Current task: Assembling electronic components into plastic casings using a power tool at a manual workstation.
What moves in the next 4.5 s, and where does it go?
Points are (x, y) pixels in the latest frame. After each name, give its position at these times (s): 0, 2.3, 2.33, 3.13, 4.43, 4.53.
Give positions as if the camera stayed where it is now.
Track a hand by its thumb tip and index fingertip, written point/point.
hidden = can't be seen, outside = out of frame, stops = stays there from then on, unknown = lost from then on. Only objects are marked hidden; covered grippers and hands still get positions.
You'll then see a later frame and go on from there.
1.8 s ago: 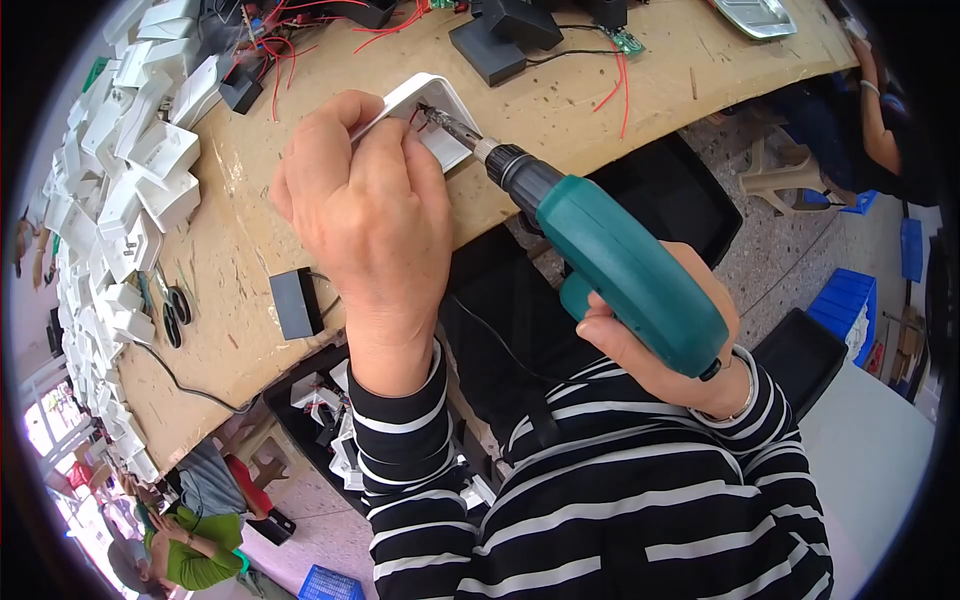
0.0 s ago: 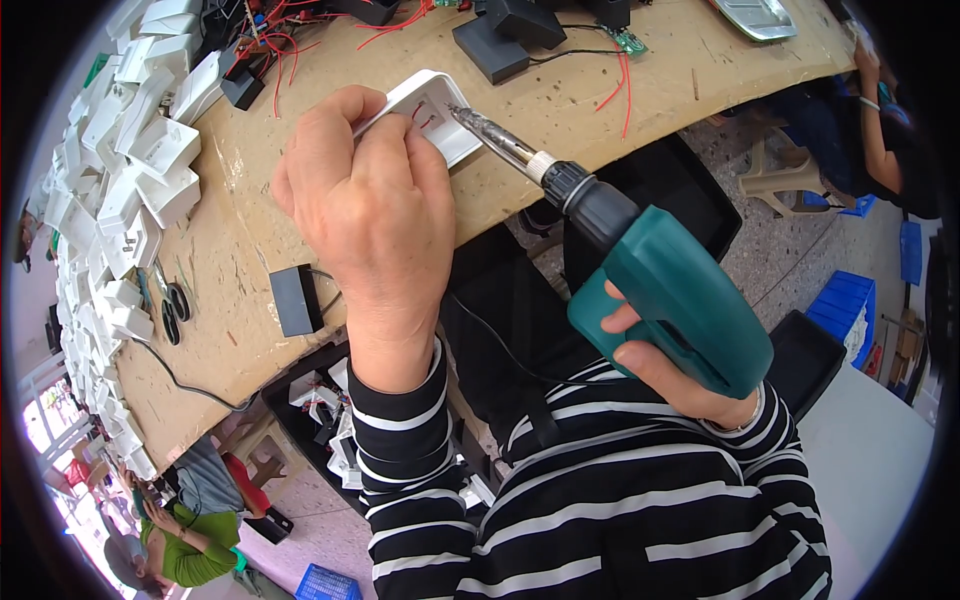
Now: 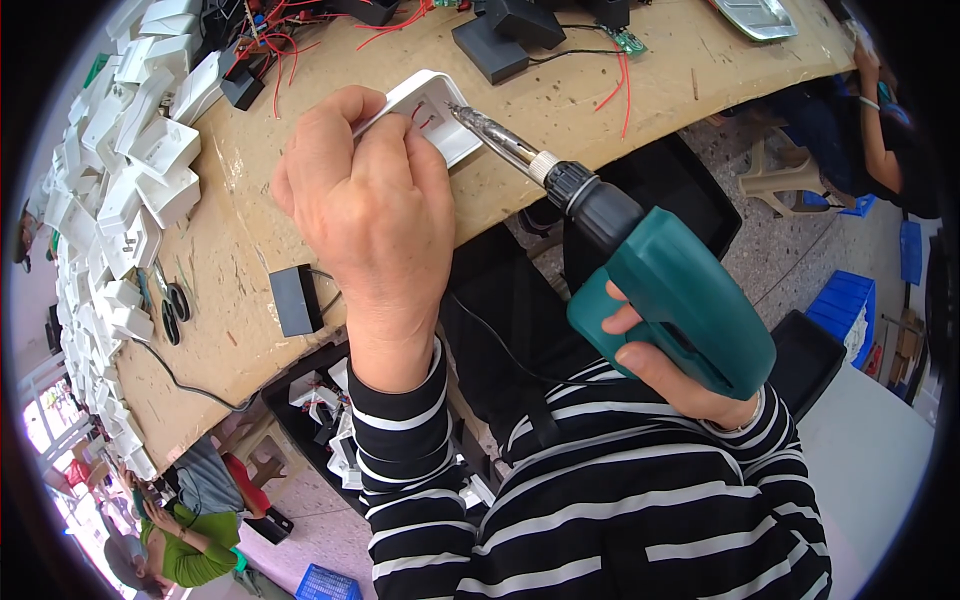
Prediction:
teal soldering gun: (678, 294) (773, 155) (776, 157) (781, 174) (788, 176) (794, 173)
white plastic casing: hidden (161, 189) (161, 191) (245, 219) (364, 156) (364, 156)
black box with circuit board and red wires: hidden hidden hidden hidden (247, 59) (179, 60)
left hand: (405, 134)/(406, 121) (176, 184)/(158, 202) (176, 182)/(156, 198) (228, 236)/(243, 144) (236, 47)/(235, 35) (157, 64)/(163, 58)
right hand: (611, 353)/(631, 283) (742, 214)/(725, 113) (741, 217)/(723, 116) (743, 232)/(730, 128) (749, 238)/(736, 133) (753, 229)/(743, 132)

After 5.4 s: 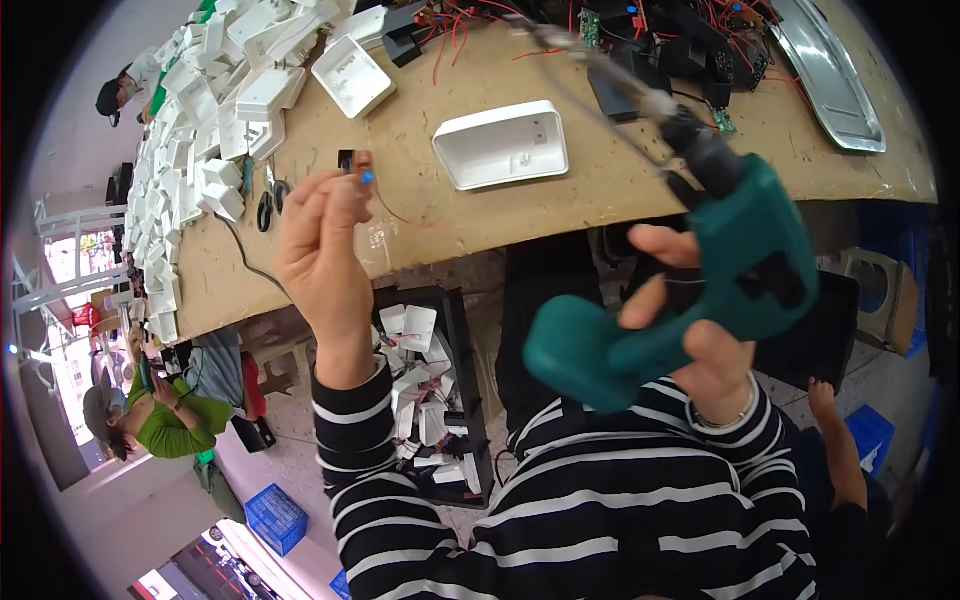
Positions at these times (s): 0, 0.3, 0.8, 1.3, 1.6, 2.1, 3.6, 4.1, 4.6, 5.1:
teal soldering gun: (750, 255) (523, 241) (528, 172) (637, 146) (696, 184) (627, 168) (607, 163) (641, 170) (638, 175) (627, 177)
black box with circuit board and red wires: (354, 165) (325, 213) (362, 181) (376, 188) (371, 198) (384, 198) (391, 207) (379, 203) (391, 194) (393, 192)
left hand: (356, 192)/(363, 180) (297, 241)/(311, 217) (420, 217)/(422, 195) (452, 220)/(456, 203) (458, 210)/(464, 193) (491, 225)/(489, 216) (481, 227)/(484, 220) (482, 220)/(476, 212) (504, 223)/(497, 215) (502, 224)/(500, 212)
right hand: (695, 326)/(667, 216) (477, 348)/(458, 225) (482, 290)/(463, 169) (584, 227)/(568, 109) (661, 248)/(635, 135) (613, 239)/(561, 143) (543, 230)/(555, 162) (572, 236)/(591, 150) (590, 252)/(583, 155) (583, 254)/(568, 169)

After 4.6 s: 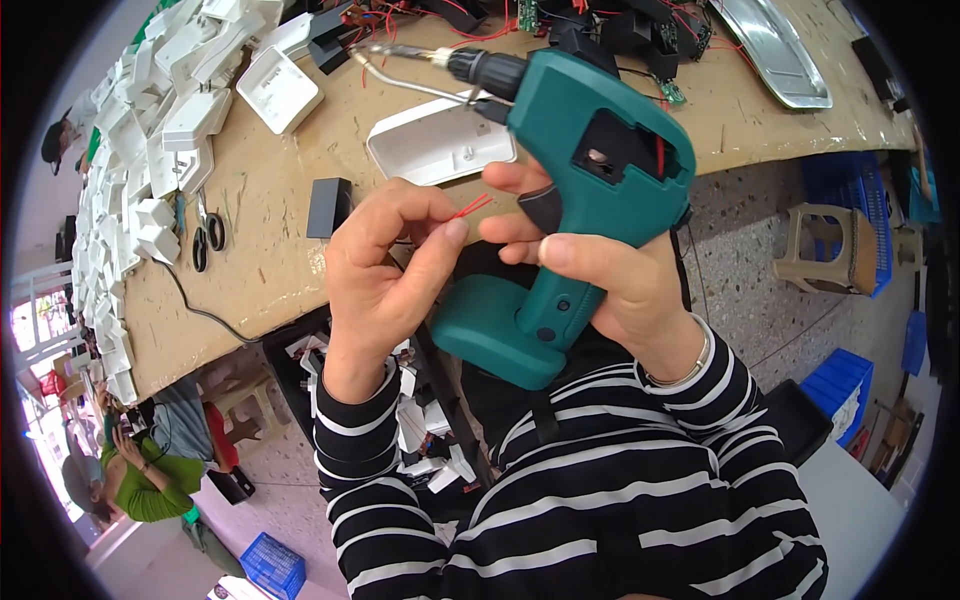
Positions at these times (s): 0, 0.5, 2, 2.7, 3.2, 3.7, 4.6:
teal soldering gun: (597, 153) (586, 157) (723, 312) (687, 287) (678, 262) (672, 255) (671, 255)
white plastic casing: (439, 141) (439, 141) (473, 123) stops
left hand: (455, 224)/(446, 216) (452, 226)/(449, 213) (456, 144)/(448, 136) stops
right hand: (557, 240)/(534, 140) (550, 243)/(518, 157) (665, 386)/(660, 300) (633, 354)/(641, 259) (625, 329)/(636, 237) (618, 324)/(627, 250) (614, 326)/(624, 296)

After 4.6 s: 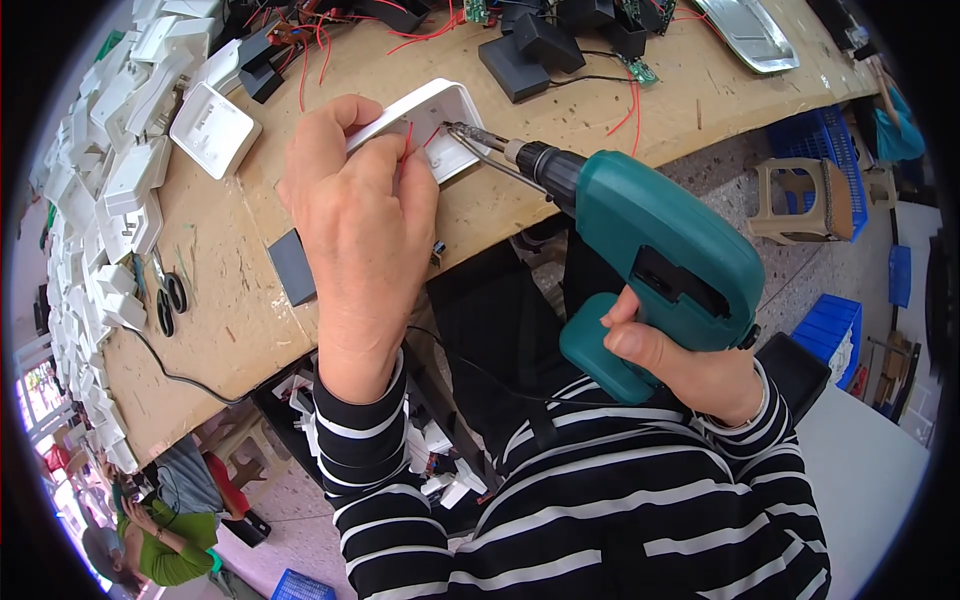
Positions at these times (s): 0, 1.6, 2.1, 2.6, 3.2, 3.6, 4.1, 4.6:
teal soldering gun: (665, 252) (662, 253) (671, 259) (665, 258) (728, 286) (751, 259) (746, 248) (630, 136)
left hand: (409, 159)/(400, 145) (408, 157)/(401, 144) (409, 158)/(402, 145) (409, 157)/(402, 145) (413, 163)/(405, 143) (416, 209)/(431, 150) (409, 199)/(406, 171) (407, 175)/(404, 158)
right hand: (614, 338)/(619, 302) (612, 349)/(615, 254) (620, 355)/(627, 237) (615, 353)/(623, 240) (665, 385)/(673, 236) (717, 360)/(684, 217) (715, 337)/(682, 202) (659, 195)/(552, 119)

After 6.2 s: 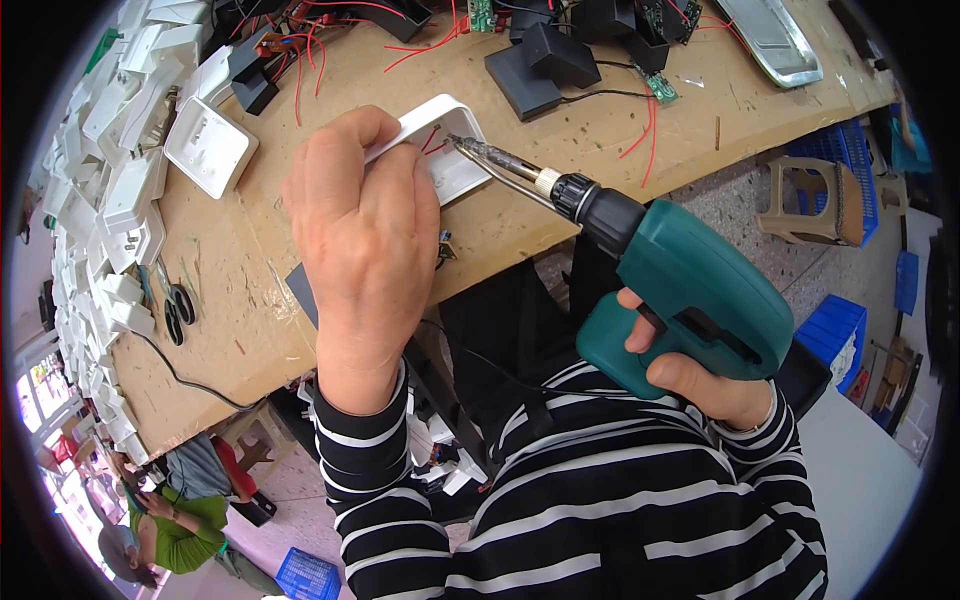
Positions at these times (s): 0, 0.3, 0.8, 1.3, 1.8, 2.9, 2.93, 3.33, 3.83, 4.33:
teal soldering gun: (698, 292) (690, 279) (686, 273) (681, 278) (674, 280) (677, 279) (677, 280) (701, 311) (805, 304) (806, 279)
white plastic casing: (430, 150) (432, 149) (435, 147) (436, 147) (433, 147) (435, 149) (435, 149) (432, 149) (430, 149) (189, 390)
black box with circuit board and red wires: (303, 292) (302, 293) (301, 291) (301, 292) (300, 291) (303, 293) (303, 293) (304, 294) (302, 294) (279, 360)
left hand: (410, 173)/(409, 160) (410, 173)/(408, 155) (409, 171)/(407, 153) (408, 169)/(410, 152) (410, 171)/(407, 157) (412, 171)/(407, 160) (412, 172)/(407, 161) (410, 167)/(408, 161) (421, 168)/(411, 156) (216, 411)/(197, 390)
right hand: (636, 372)/(646, 285) (626, 359)/(638, 274) (623, 354)/(639, 265) (621, 364)/(641, 263) (617, 365)/(643, 265) (612, 366)/(636, 272) (611, 367)/(635, 274) (631, 397)/(648, 321) (766, 386)/(750, 235) (778, 357)/(742, 233)

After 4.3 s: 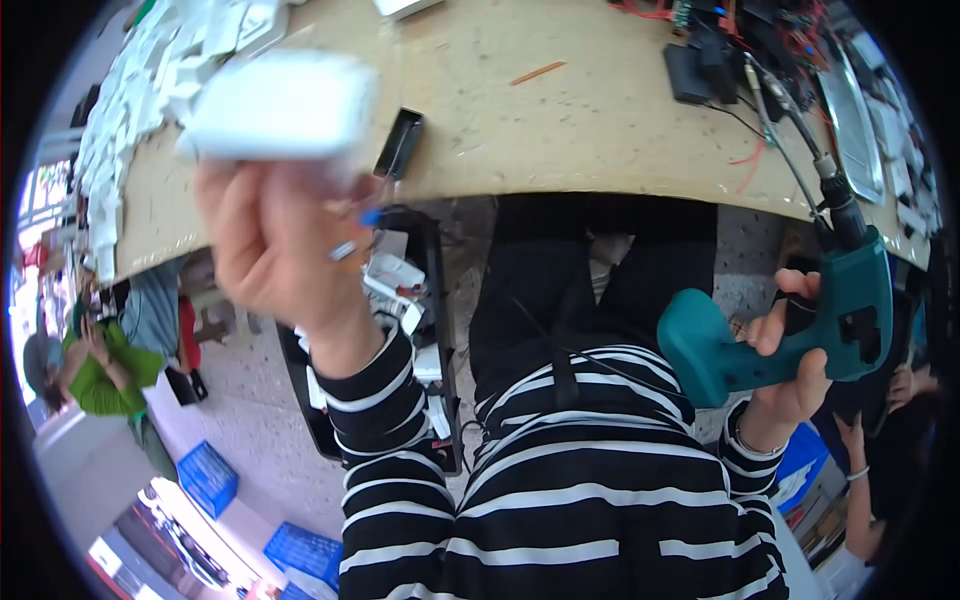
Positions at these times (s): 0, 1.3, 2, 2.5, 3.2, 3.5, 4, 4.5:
teal soldering gun: (847, 307) (840, 291) (841, 301) (845, 304) (852, 305) (854, 298) (850, 285) (846, 277)
white plastic casing: (405, 6) (405, 6) (620, 112) stops
black box with circuit board and red wires: hidden hidden outside outside outside outside (346, 47) (367, 57)
left hand: (281, 163)/(275, 130) (282, 160)/(284, 140) (587, 101)/(600, 64) unknown
right hand: (816, 362)/(807, 261) (818, 347)/(805, 249) (814, 352)/(812, 253) (822, 351)/(821, 259) (831, 339)/(832, 263) (831, 339)/(827, 250) (823, 336)/(814, 238) (823, 330)/(808, 231)

